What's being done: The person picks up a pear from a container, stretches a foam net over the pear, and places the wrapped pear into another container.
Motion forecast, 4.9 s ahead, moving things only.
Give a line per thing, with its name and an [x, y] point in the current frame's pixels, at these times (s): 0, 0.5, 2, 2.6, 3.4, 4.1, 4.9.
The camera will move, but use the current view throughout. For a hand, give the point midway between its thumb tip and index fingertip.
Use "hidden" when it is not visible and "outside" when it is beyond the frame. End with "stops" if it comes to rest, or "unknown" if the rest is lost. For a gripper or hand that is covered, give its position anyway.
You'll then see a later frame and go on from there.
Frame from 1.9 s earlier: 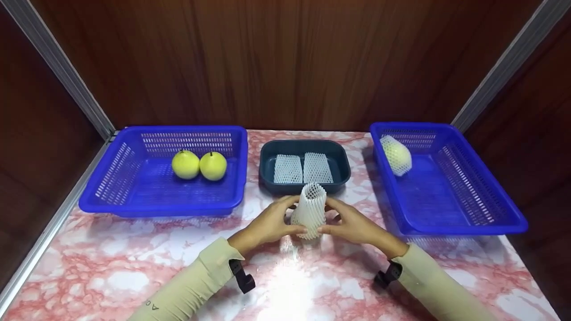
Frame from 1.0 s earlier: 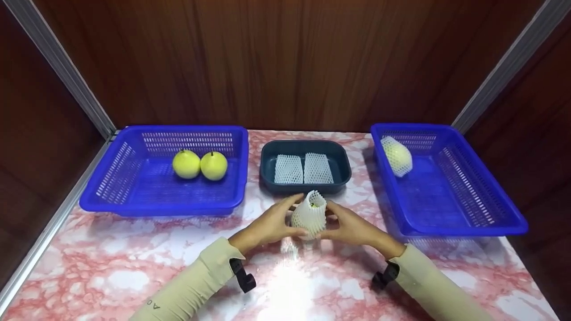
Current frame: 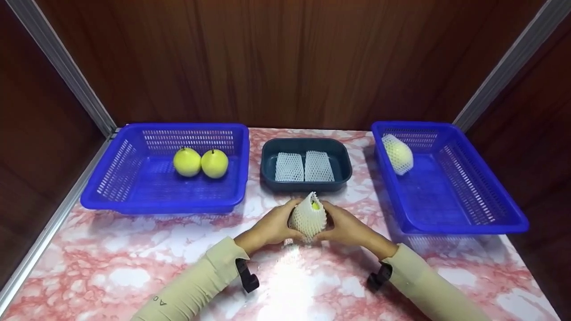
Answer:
yellow pear: [310, 219] [312, 205] [319, 181] [318, 180] [318, 182] [317, 183] [318, 188]
white foam net: [310, 218] [312, 204] [319, 178] [318, 177] [318, 179] [317, 179] [319, 185]
left hand: [310, 216] [311, 204] [306, 177] [303, 179] [303, 180] [306, 181] [314, 187]
right hand: [316, 216] [322, 204] [339, 179] [336, 175] [339, 174] [333, 178] [328, 184]

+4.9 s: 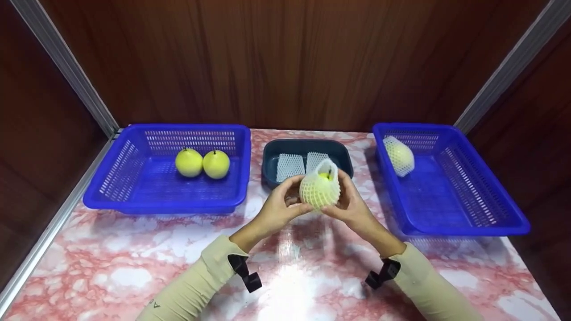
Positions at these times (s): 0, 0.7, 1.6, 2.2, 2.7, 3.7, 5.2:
yellow pear: [319, 189] [321, 194] [343, 183] [398, 145] [433, 118] [438, 151] [427, 157]
white foam net: [320, 186] [320, 195] [344, 180] [400, 141] [436, 113] [439, 147] [426, 154]
left hand: [315, 188] [315, 193] [320, 181] [338, 183] [384, 202] [421, 231] [420, 231]
right hand: [329, 185] [327, 192] [354, 177] [404, 139] [440, 114] [447, 145] [435, 158]

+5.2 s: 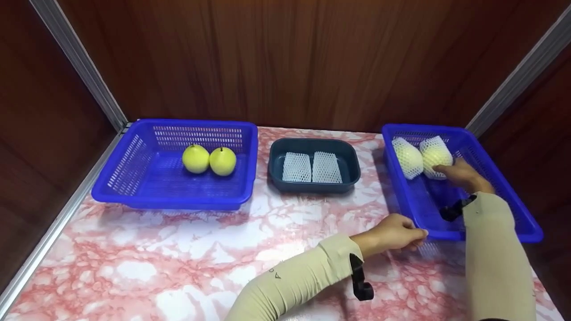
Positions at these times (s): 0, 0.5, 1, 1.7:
left hand: [428, 235] [425, 235] [407, 225] unknown
right hand: [445, 161] [450, 154] [457, 146] unknown

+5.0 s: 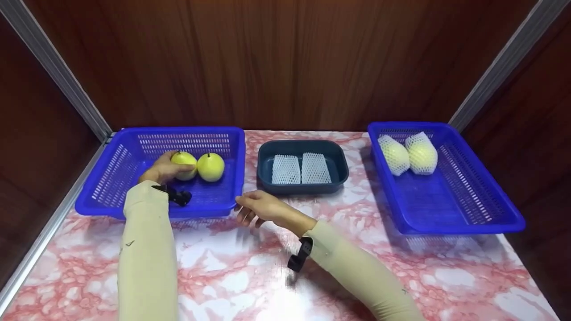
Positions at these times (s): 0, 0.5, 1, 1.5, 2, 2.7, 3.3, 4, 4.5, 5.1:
yellow pear: [184, 166] [184, 166] [185, 165] [185, 165] [183, 164] [178, 162] [168, 156] [167, 153] [190, 156] [241, 182]
left hand: [191, 157] [192, 157] [194, 154] [193, 152] [191, 151] [189, 151] [181, 146] [179, 140] [200, 141] [252, 168]
right hand: [240, 203] [238, 203] [239, 203] [238, 203] [238, 203] [238, 203] [239, 203] [253, 194] [268, 185] [267, 182]

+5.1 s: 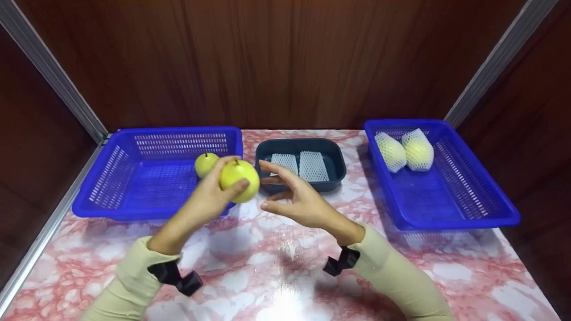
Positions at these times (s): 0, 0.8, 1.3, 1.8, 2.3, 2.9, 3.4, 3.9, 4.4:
yellow pear: [239, 181] [283, 209] [302, 226] [309, 231] [307, 226] [308, 217] stops
left hand: [250, 167] [286, 203] [305, 220] [311, 225] [309, 219] [309, 209] [287, 194] [269, 184] [270, 180]
right hand: [265, 181] [291, 203] [311, 221] [317, 225] [316, 220] [318, 211] [317, 211] [328, 187] [329, 157]

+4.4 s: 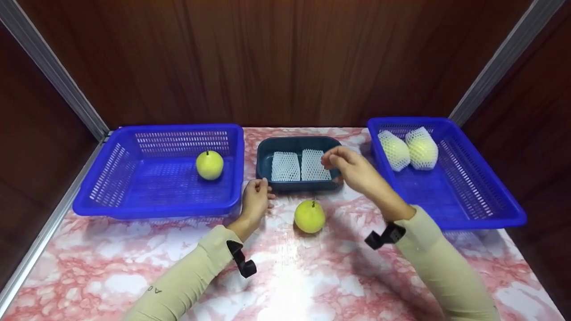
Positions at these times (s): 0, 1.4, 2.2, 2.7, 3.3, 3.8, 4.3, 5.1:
white foam net: [315, 165] [315, 165] [312, 165] [313, 163] [316, 157] [320, 147] [319, 159] [308, 190]
left hand: [272, 179] [273, 180] [273, 179] [273, 180] [273, 179] [273, 180] [279, 183] [287, 159]
right hand: [332, 156] [322, 165] [326, 172] [326, 162] [330, 154] [340, 149] [339, 164] [333, 198]

